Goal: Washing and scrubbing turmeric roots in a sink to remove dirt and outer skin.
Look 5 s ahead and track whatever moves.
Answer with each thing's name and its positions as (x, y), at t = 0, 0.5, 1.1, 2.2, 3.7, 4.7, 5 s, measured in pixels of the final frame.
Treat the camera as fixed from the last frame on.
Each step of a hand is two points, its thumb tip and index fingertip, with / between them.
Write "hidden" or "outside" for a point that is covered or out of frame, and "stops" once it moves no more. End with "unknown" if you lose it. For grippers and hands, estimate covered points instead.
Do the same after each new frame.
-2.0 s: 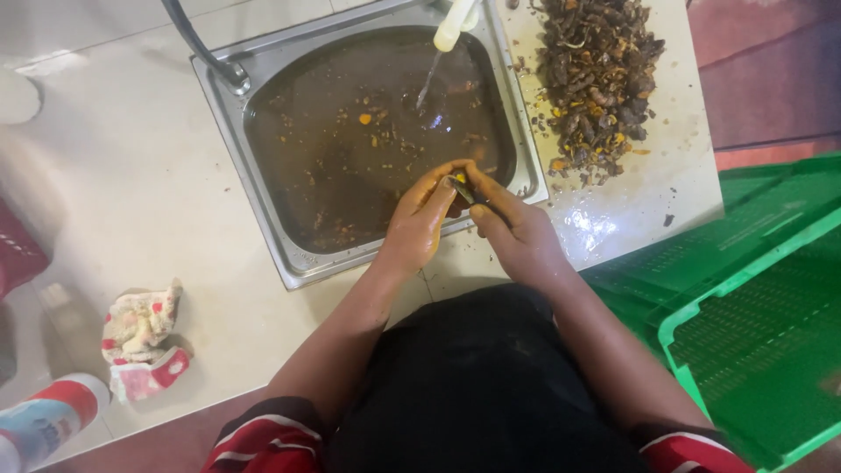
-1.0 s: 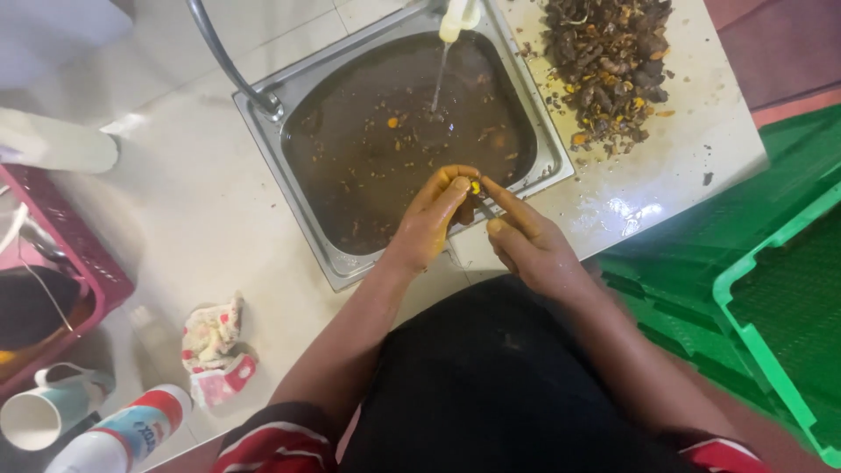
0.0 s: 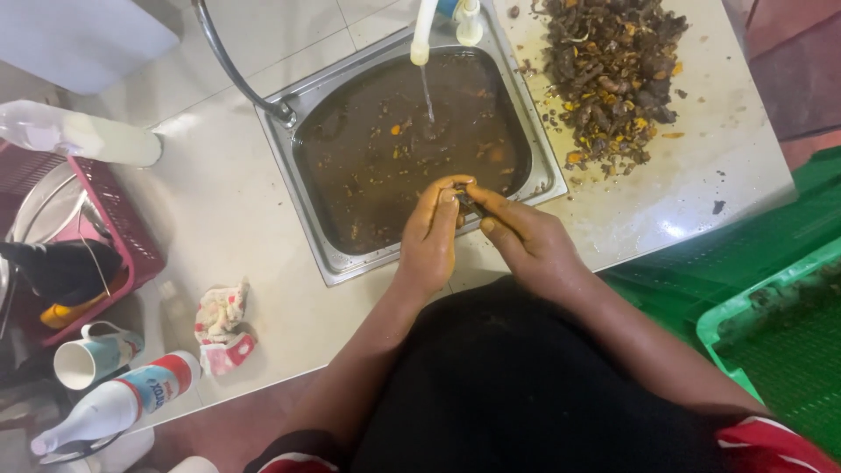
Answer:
small dark-handled knife: (478, 210) (495, 214) (495, 206) (482, 225) (588, 207) (471, 213) (475, 215)
left hand: (449, 198)/(472, 184) (461, 196)/(480, 178) (458, 185)/(480, 178) (445, 187)/(474, 196) (439, 165)/(456, 175) (447, 170)/(464, 201) (460, 169)/(475, 197)
right hand: (482, 221)/(470, 189) (495, 220)/(481, 186) (497, 211)/(480, 179) (483, 234)/(471, 199) (595, 149)/(601, 117) (477, 222)/(466, 194) (484, 226)/(469, 197)

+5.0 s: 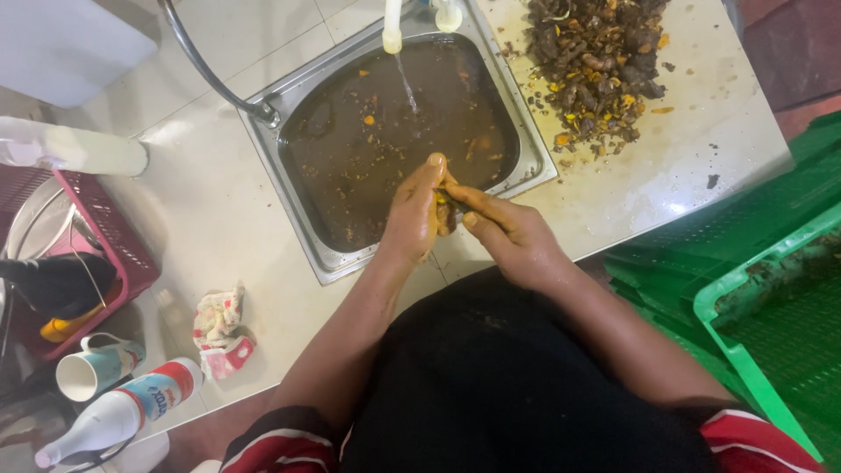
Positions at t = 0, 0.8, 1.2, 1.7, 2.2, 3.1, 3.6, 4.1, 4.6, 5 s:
small dark-handled knife: (459, 205) (481, 190) (477, 188) (553, 217) (483, 194) (577, 211) (478, 195) (483, 191) stops
small turmeric piece: (442, 198) (451, 167) (457, 173) (445, 170) (456, 172) (458, 171) (460, 171) stops
left hand: (441, 159)/(459, 186) (446, 169)/(460, 156) (453, 175)/(465, 160) (432, 171)/(455, 153) (454, 174)/(460, 156) (447, 179)/(457, 153) (463, 187)/(463, 155) (461, 189)/(463, 159) (455, 188)/(464, 160) (455, 186)/(471, 155)
right hand: (468, 216)/(452, 187) (478, 202)/(471, 152) (483, 198)/(471, 163) (546, 166)/(561, 111) (486, 208)/(471, 161) (564, 153)/(574, 106) (490, 206)/(480, 152) (488, 205)/(471, 170) (486, 206)/(474, 171) (492, 212)/(476, 171)

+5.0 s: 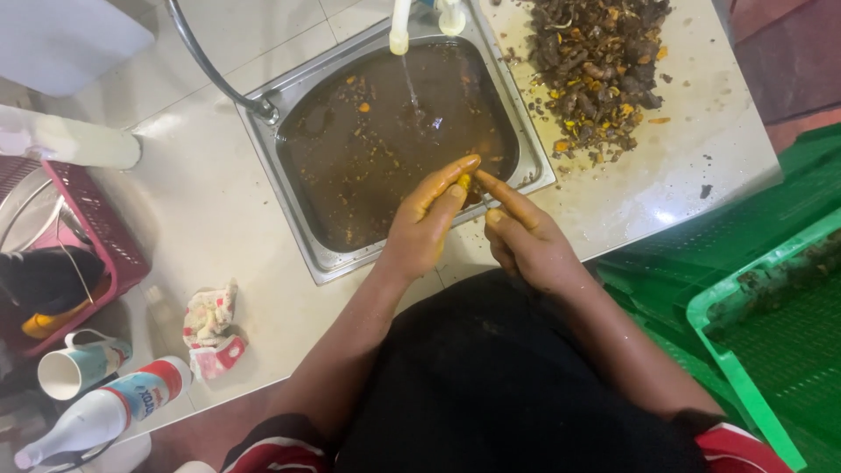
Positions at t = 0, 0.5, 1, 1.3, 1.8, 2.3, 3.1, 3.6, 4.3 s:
small dark-handled knife: (488, 200) (478, 203) (538, 216) (590, 187) (580, 173) (579, 178) (586, 177) (576, 184) (580, 187)
small turmeric piece: (464, 181) (462, 182) (446, 195) (392, 187) hidden hidden hidden hidden hidden
left hand: (459, 190)/(475, 160) (457, 191)/(472, 165) (452, 202)/(450, 170) (391, 182)/(384, 177) (367, 92)/(375, 79) (329, 106)/(346, 111) (434, 187)/(430, 177) (341, 186)/(348, 191) (404, 222)/(403, 226)
right hand: (493, 217)/(479, 176) (486, 217)/(473, 180) (531, 163)/(529, 125) (612, 122)/(610, 109) (571, 159)/(569, 139) (571, 158)/(569, 145) (576, 161)/(573, 148) (568, 163)/(563, 146) (574, 158)/(571, 149)

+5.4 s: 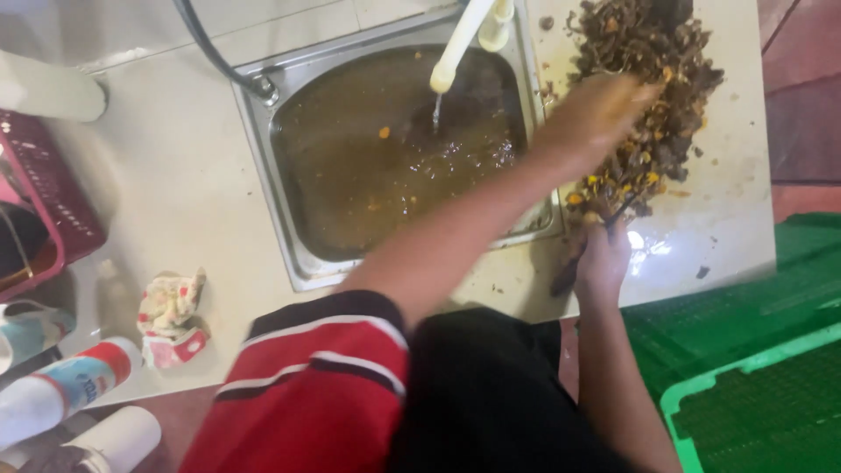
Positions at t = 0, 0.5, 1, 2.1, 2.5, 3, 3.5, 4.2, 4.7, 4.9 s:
small dark-handled knife: (589, 250) (592, 232) (581, 241) (534, 244) (520, 258) hidden hidden hidden hidden hidden
left hand: (652, 86)/(630, 118) (414, 75)/(417, 72) (476, 120)/(485, 86) (483, 215)/(466, 222) (587, 134)/(580, 148) (377, 94)/(376, 90) (369, 155)/(366, 161) (373, 137)/(381, 147) (369, 130)/(383, 125) (373, 118)/(383, 129)
right hand: (591, 234)/(591, 202) (587, 213)/(585, 200) (583, 217)/(582, 204) (534, 201)/(542, 176) (530, 213)/(529, 212) (489, 124)/(491, 109) (525, 136)/(529, 133) (469, 138)/(475, 146) (470, 162)/(461, 138) (477, 176)/(461, 138)

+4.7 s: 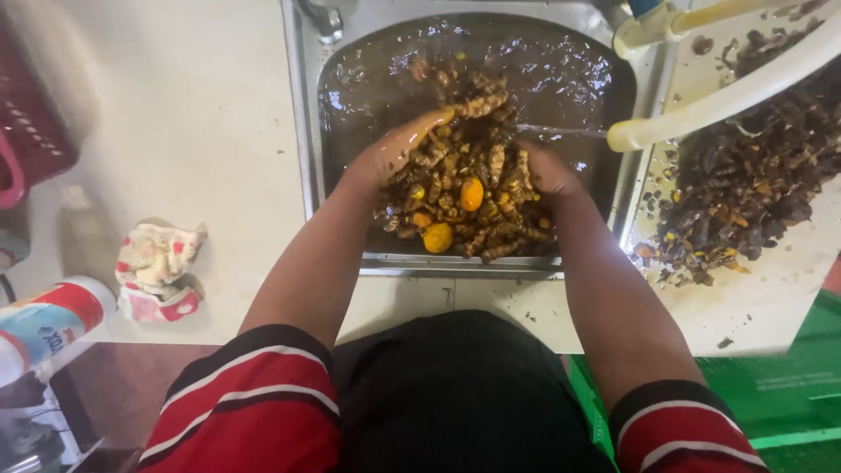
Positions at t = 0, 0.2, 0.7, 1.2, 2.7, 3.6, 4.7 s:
small dark-handled knife: hidden hidden hidden hidden (515, 290) (612, 306) (567, 298)
bunch of wet turmeric roots: (467, 181) (465, 179) (491, 193) (485, 214) hidden hidden hidden
knobbly turmeric clump: hidden hidden hidden (522, 106) (496, 218) (526, 253) (537, 281)
left hand: (436, 125)/(444, 110) (450, 118)/(446, 118) (521, 95)/(496, 67) (537, 112)/(514, 93) (512, 180)/(514, 175) (539, 208)/(529, 222) (559, 244)/(559, 255)
right hand: (519, 167)/(513, 133) (518, 180)/(513, 134) (540, 136)/(538, 148) (579, 156)/(572, 154) (519, 315)/(530, 271) (632, 291)/(650, 233) (585, 324)/(580, 277)

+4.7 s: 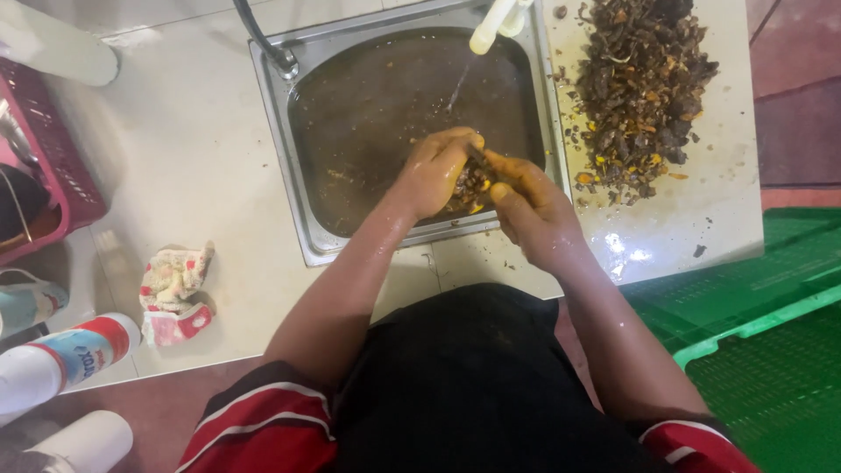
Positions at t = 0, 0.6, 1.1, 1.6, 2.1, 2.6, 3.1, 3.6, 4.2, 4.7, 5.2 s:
small dark-handled knife: (486, 171) (483, 185) (466, 185) (577, 214) (475, 184) (500, 217) (457, 188) (454, 189) (447, 183) (505, 191) (454, 202)
knobbly turmeric clump: (470, 181) (451, 163) (453, 169) (451, 164) (462, 173) (442, 174) (442, 161) (456, 172) (457, 178) (444, 170) (440, 172)
left hand: (472, 138)/(482, 156) (448, 99)/(461, 139) (451, 108)/(465, 148) (445, 117)/(461, 139) (473, 138)/(482, 160) (436, 126)/(453, 154) (426, 115)/(433, 134) (437, 136)/(458, 154) (432, 146)/(446, 161) (429, 128)/(443, 149) (435, 131)/(455, 156)
right hand: (505, 185)/(492, 153) (504, 197)/(502, 155) (479, 202)/(469, 175) (554, 144)/(573, 127) (467, 189)/(473, 207) (474, 173)/(483, 158) (467, 205)/(469, 150) (459, 199)/(459, 152) (451, 198)/(453, 167) (504, 168)/(508, 136) (456, 215)/(454, 161)

